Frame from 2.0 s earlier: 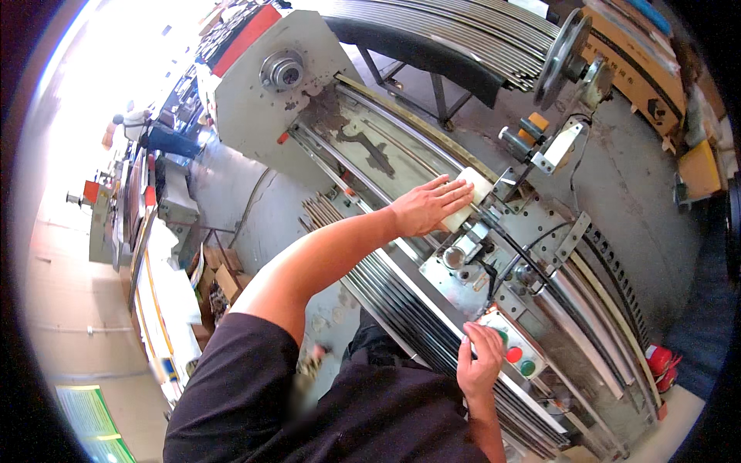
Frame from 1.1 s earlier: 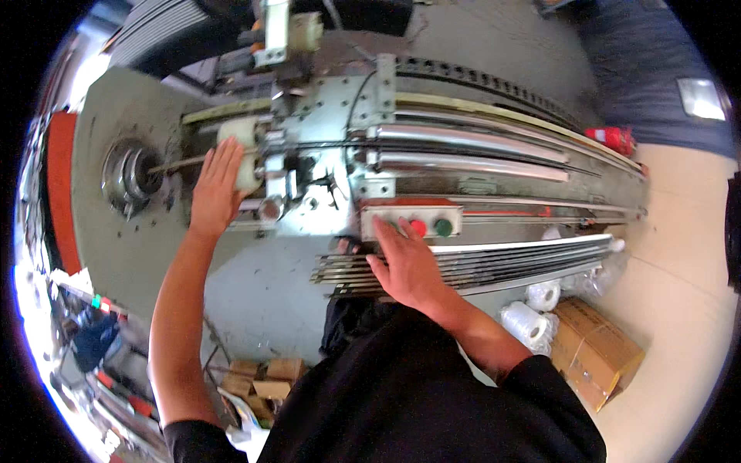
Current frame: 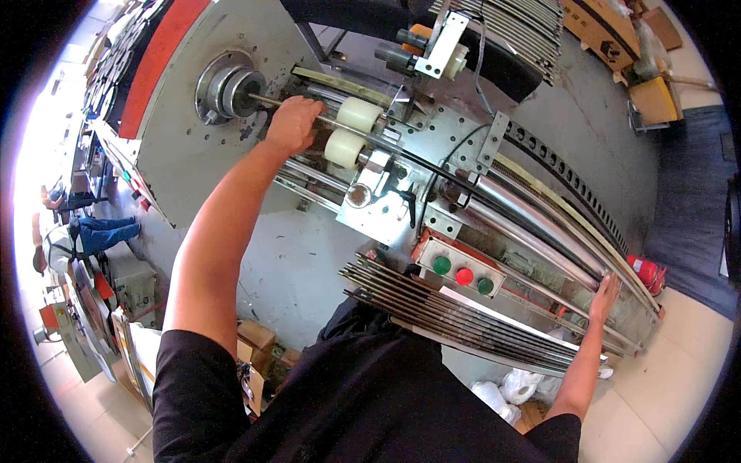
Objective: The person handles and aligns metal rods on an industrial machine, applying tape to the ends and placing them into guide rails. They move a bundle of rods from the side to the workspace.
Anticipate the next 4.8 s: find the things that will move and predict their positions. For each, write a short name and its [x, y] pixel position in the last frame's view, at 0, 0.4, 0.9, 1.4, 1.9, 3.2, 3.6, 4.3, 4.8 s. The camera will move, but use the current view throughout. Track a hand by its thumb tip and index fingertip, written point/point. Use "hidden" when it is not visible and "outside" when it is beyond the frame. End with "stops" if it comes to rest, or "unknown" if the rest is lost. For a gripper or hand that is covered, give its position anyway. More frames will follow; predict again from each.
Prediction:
long dark metal rod: [419, 161] [420, 160] [413, 153] [400, 140] [390, 136] [367, 132] [367, 130] [362, 127] [353, 123]
left hand: [309, 130]/[321, 109] [311, 129]/[322, 115] [320, 132]/[331, 113] [313, 127]/[322, 108] [305, 128]/[316, 105] [289, 124]/[295, 105] [319, 133]/[325, 116] [287, 117]/[292, 100] [329, 135]/[335, 118]
right hand: [606, 278]/[615, 271] [599, 280]/[611, 273] [396, 460]/[350, 329] outside/[151, 385] outside/[146, 382] [357, 306]/[356, 268] [197, 275]/[206, 250] [212, 294]/[216, 254] [362, 171]/[380, 146]

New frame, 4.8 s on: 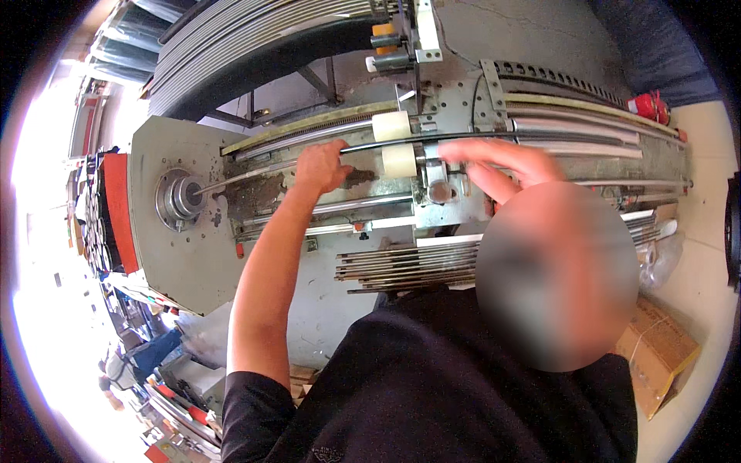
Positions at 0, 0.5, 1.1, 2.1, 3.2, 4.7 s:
long dark metal rod: [359, 147] [350, 153] [346, 155] [333, 154] [376, 144] [323, 157]
left hand: [349, 170]/[343, 150] [362, 174]/[359, 143] [285, 183]/[277, 168] [304, 179]/[297, 155] [386, 168]/[381, 141] [408, 167]/[399, 139]
right hand: [466, 177]/[457, 143] [427, 168]/[450, 133] [433, 164]/[458, 132] [436, 164]/[459, 132] [433, 169]/[453, 132] [465, 158]/[482, 126]

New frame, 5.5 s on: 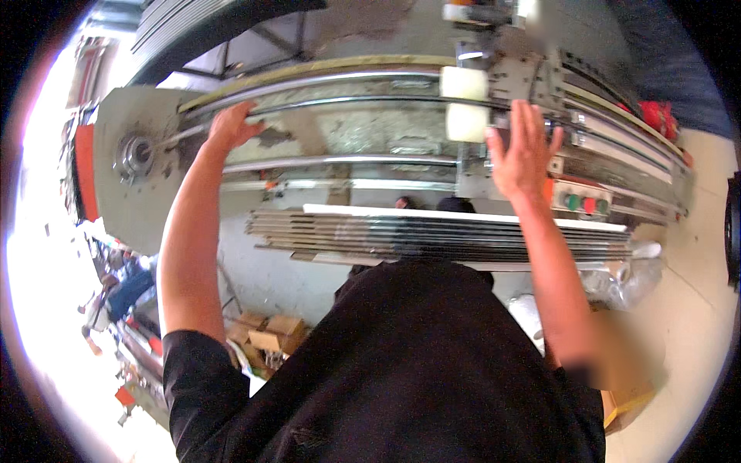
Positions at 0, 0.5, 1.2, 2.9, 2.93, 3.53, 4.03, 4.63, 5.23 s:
long dark metal rod: [336, 100] [359, 99] [335, 103] [345, 107] [345, 107] [347, 105] [340, 107] [334, 105] [350, 103]
left hand: [262, 127]/[254, 107] [344, 122]/[339, 95] [420, 126]/[418, 94] [315, 126]/[308, 101] [308, 125]/[301, 101] [378, 121]/[377, 88] [455, 131]/[454, 106] [457, 133]/[457, 104] [450, 130]/[449, 101]
right hand: [490, 131]/[519, 101] [503, 131]/[532, 103] [507, 134]/[533, 107] [516, 95]/[522, 88] [512, 86]/[515, 82] [474, 72]/[480, 80] [482, 60]/[487, 75] [511, 124]/[498, 125] [510, 195]/[508, 190]

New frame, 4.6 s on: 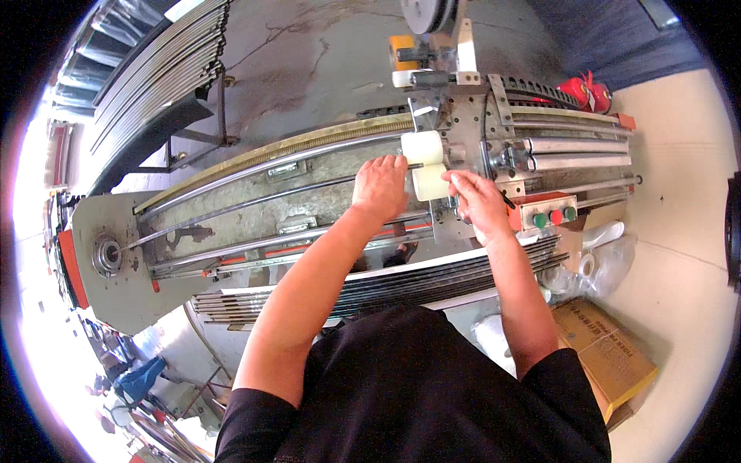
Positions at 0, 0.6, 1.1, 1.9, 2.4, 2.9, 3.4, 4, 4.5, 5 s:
long dark metal rod: [284, 193] [297, 191] [307, 187] [295, 188] [293, 181] [294, 182] [297, 188] [294, 193] [287, 193] [286, 194]
small roll of clear tape: hidden hidden [462, 212] [486, 215] [493, 220] [478, 211] [422, 181] [424, 179] [432, 187] [435, 195]
left hand: [405, 194]/[399, 166] [398, 194]/[390, 166] [396, 195]/[387, 168] [410, 162]/[388, 133] [403, 167]/[392, 126] [410, 163]/[396, 136] [418, 164]/[406, 150] [417, 166]/[413, 176] [415, 160]/[405, 162] [417, 161]/[402, 159]
right hand: [453, 175]/[441, 179] [471, 238]/[467, 234] [468, 216]/[462, 199] [486, 219]/[492, 211] [494, 224]/[497, 216] [481, 220]/[485, 203] [422, 191]/[434, 180] [435, 178]/[438, 171] [456, 166]/[442, 174] [453, 176]/[442, 185]

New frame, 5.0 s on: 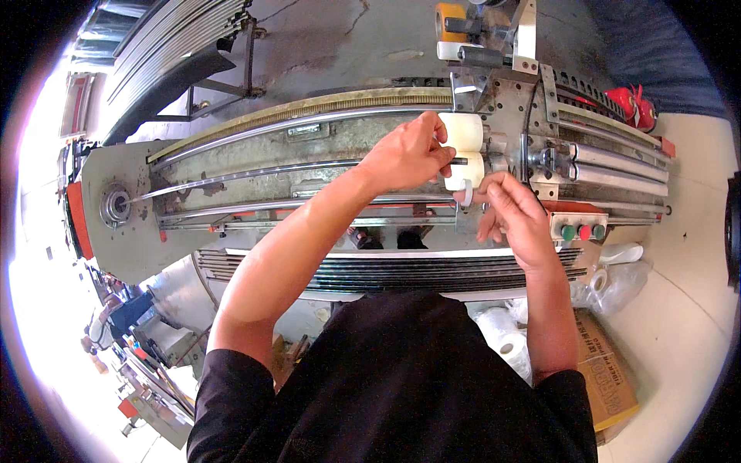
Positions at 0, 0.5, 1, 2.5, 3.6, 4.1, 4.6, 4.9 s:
long dark metal rod: [301, 166] [306, 166] [320, 158] [255, 180] [372, 264] [374, 256] [332, 262] hidden
left hand: [453, 149]/[436, 144] [456, 154]/[449, 149] [449, 151]/[442, 149] [215, 168]/[191, 185] [369, 269]/[374, 270] [369, 256]/[374, 265] [328, 253]/[334, 257] [247, 246]/[253, 249]
right hand: [491, 176]/[477, 182] [467, 178]/[454, 172] [434, 365]/[417, 355] [376, 158]/[371, 157] [582, 253]/[575, 249] [556, 247]/[552, 246] unknown

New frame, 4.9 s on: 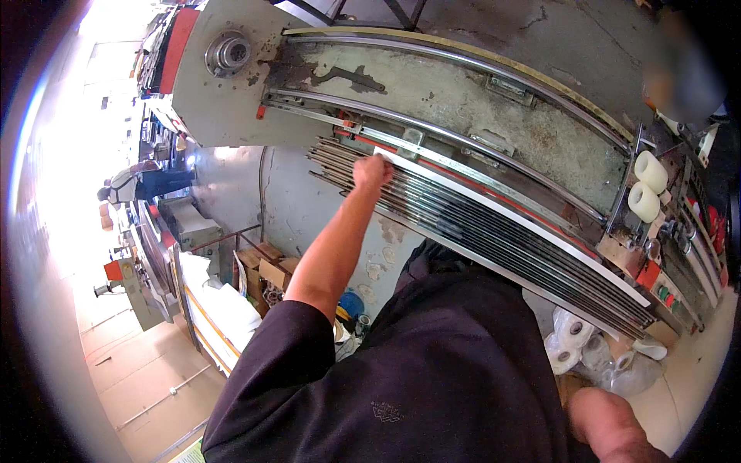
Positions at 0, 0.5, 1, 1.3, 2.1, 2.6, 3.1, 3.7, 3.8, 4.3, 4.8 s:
long dark metal rod: hidden hidden hidden hidden [459, 244] [485, 254] [614, 258] [667, 227] [664, 220] [657, 209] [661, 206]
left hand: [380, 156]/[385, 162] [350, 144]/[358, 154] [344, 143]/[346, 153] [340, 144]/[341, 152] [320, 165]/[321, 173] [294, 168]/[297, 174] [388, 154]/[394, 157] [497, 105]/[497, 110] [498, 99]/[499, 104] [496, 88]/[498, 92] [592, 102]/[584, 83]

